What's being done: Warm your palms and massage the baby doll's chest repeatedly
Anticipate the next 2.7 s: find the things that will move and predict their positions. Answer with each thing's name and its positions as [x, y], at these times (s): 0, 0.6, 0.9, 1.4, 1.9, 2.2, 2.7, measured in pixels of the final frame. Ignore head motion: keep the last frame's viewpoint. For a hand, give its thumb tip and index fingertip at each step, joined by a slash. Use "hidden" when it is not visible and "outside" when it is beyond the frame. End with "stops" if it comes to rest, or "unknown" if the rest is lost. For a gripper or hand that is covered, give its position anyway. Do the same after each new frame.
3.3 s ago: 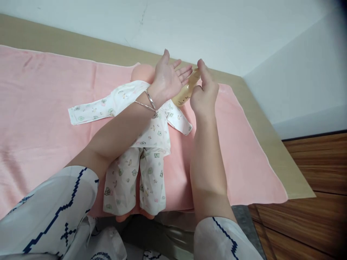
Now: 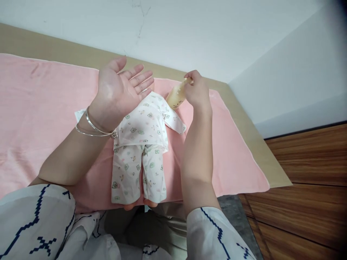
left hand: [127, 60]/[137, 64] [105, 37]/[129, 41] [105, 35]/[127, 40] [119, 42]/[133, 46] [131, 58]/[142, 58] [141, 63]/[151, 68] [164, 65]/[174, 75]
right hand: [183, 78]/[182, 80] [180, 84]/[184, 78] [179, 82]/[182, 79] [178, 81]/[182, 80] [174, 72]/[177, 67] [181, 73]/[182, 65] [178, 79]/[174, 83]

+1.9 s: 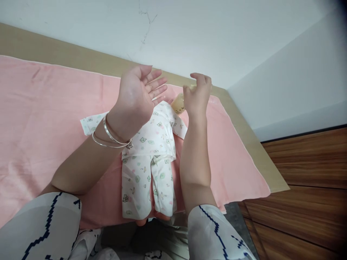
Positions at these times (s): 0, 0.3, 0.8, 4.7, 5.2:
left hand: [148, 69]/[157, 67] [156, 72]/[163, 77] [175, 73]/[183, 83] [239, 183]/[253, 132] unknown
right hand: [184, 81]/[186, 76] [192, 82]/[192, 73] [188, 87]/[182, 91] [256, 141]/[249, 61] unknown

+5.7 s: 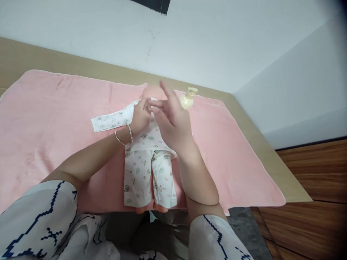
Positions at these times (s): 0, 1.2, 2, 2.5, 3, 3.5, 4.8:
left hand: [150, 98]/[155, 104] [146, 103]/[149, 104] [149, 114]/[149, 105] [149, 115]/[149, 107] [150, 116]/[153, 112] [150, 116]/[154, 112] [149, 116]/[150, 106]
right hand: [157, 110]/[156, 84] [151, 111]/[151, 106] [154, 109]/[154, 110] [155, 110]/[156, 111] [155, 112]/[152, 108] [155, 113]/[152, 109] [157, 112]/[156, 103]

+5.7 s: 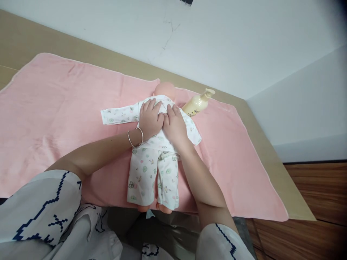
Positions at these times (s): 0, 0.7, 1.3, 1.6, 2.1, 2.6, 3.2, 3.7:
left hand: [160, 113]/[161, 103] [161, 113]/[166, 105] [164, 109]/[161, 101] [164, 108]/[162, 102] [163, 108]/[162, 103] [163, 108]/[163, 103] [173, 90]/[179, 87] [197, 78]/[200, 81]
right hand: [165, 113]/[167, 105] [165, 113]/[164, 108] [169, 109]/[169, 100] [172, 110]/[169, 101] [168, 111]/[167, 99] [165, 114]/[162, 104] [178, 107]/[180, 93] [201, 101]/[208, 84]

